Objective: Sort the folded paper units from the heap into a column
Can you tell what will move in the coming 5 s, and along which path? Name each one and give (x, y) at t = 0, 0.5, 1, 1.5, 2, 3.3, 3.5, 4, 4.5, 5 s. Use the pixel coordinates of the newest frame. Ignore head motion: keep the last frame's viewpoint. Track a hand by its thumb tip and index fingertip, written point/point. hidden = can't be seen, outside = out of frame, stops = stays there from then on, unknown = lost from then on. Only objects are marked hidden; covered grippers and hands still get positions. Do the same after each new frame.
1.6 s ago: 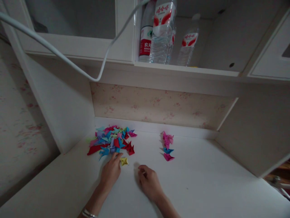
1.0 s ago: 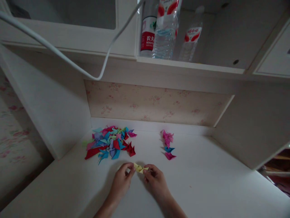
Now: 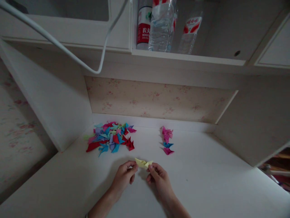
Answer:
yellow origami boat: (144, 163) (144, 163) (144, 165) (143, 165) (146, 164) (170, 158) stops
left hand: (139, 164)/(139, 168) (138, 164)/(139, 168) (139, 168)/(138, 171) (136, 163)/(137, 165) (137, 164)/(138, 166) (165, 157)/(166, 159) (166, 156)/(167, 158) (166, 155)/(166, 157) (155, 158)/(156, 161) (123, 164)/(122, 166)
right hand: (150, 165)/(148, 170) (151, 165)/(148, 168) (151, 166)/(147, 170) (150, 166)/(147, 170) (152, 166)/(150, 170) (139, 191)/(139, 193) (138, 192)/(138, 194) (139, 193)/(138, 197) (142, 190)/(140, 199) (137, 188)/(137, 196)

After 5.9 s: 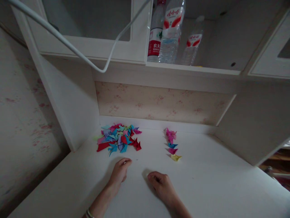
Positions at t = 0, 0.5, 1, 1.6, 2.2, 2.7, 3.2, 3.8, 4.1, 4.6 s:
blue origami crane: (113, 148) (113, 148) (110, 149) (133, 149) (162, 163) (160, 161) (159, 162) (159, 162) (159, 163) (174, 145)
left hand: (132, 161)/(132, 162) (130, 158)/(131, 160) (132, 158)/(133, 158) (138, 164)/(139, 166) (163, 166)/(165, 170) (160, 165)/(160, 166) unknown
right hand: (149, 176)/(147, 181) (131, 152)/(129, 155) (110, 146)/(112, 146) (135, 147)/(134, 149) (166, 161)/(163, 164) (165, 161)/(162, 165) (164, 161)/(161, 165) (165, 160)/(162, 165) (164, 160)/(162, 164) (180, 144)/(178, 147)

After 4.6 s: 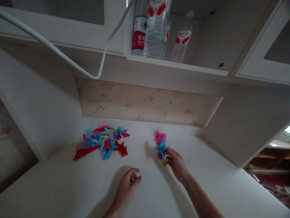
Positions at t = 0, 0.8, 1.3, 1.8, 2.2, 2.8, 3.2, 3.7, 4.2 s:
blue origami crane: (162, 149) (170, 137) (168, 135) stops
red origami boat: (123, 150) (123, 150) (123, 150) (123, 150) (123, 150) (123, 150) (123, 148) (141, 177) (146, 176)
right hand: (168, 149)/(165, 152) (171, 135)/(171, 137) (168, 134)/(169, 134) (171, 133)/(173, 132) (167, 150)/(170, 152) (145, 181)/(148, 187) (146, 180)/(150, 186) (151, 179)/(146, 176) (152, 177)/(149, 181)

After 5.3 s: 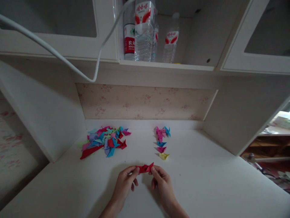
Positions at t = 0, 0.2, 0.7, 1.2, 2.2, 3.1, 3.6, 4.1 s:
red origami boat: (145, 169) (145, 169) (145, 170) (145, 169) (171, 143) stops
left hand: (140, 169)/(142, 170) (143, 172)/(144, 171) (141, 169)/(142, 169) (141, 171)/(142, 171) (168, 141)/(169, 142) (167, 141)/(168, 143) (161, 138)/(162, 140) (138, 171)/(136, 174)
right hand: (152, 168)/(148, 171) (153, 168)/(149, 171) (152, 168)/(149, 172) (152, 168)/(149, 172) (158, 163)/(154, 168) (152, 165)/(149, 169) (153, 165)/(149, 169) unknown

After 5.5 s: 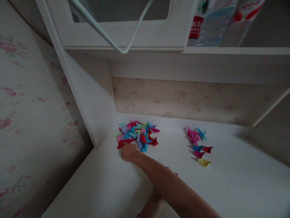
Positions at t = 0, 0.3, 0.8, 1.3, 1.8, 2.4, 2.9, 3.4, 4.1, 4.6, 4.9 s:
long red folded paper triangle: (124, 143) (124, 142) (120, 140) (178, 152) (187, 182) (179, 166) (179, 165) (181, 165) (179, 165) (178, 164) (179, 167)
right hand: (123, 155)/(123, 153) (124, 155)/(123, 151) (125, 146)/(121, 144) (183, 146)/(183, 143) (187, 177)/(183, 169) (194, 170)/(188, 170) (194, 169)/(190, 163) (196, 167)/(193, 163) (196, 165)/(191, 170) stops

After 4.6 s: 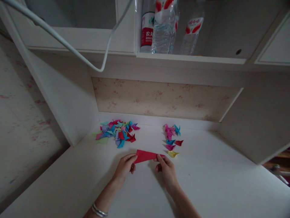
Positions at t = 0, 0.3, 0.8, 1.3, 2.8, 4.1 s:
long red folded paper triangle: (145, 156) (145, 158) (145, 158) (145, 159) (149, 161) (148, 160)
left hand: (138, 156)/(139, 156) (137, 155)/(137, 153) (137, 155)/(137, 152) (138, 156)/(138, 154) (143, 160)/(143, 158) (143, 161)/(143, 162)
right hand: (159, 154)/(157, 160) (158, 155)/(156, 160) (159, 155)/(157, 161) (159, 155)/(157, 161) (152, 159)/(150, 168) (152, 160)/(149, 164)

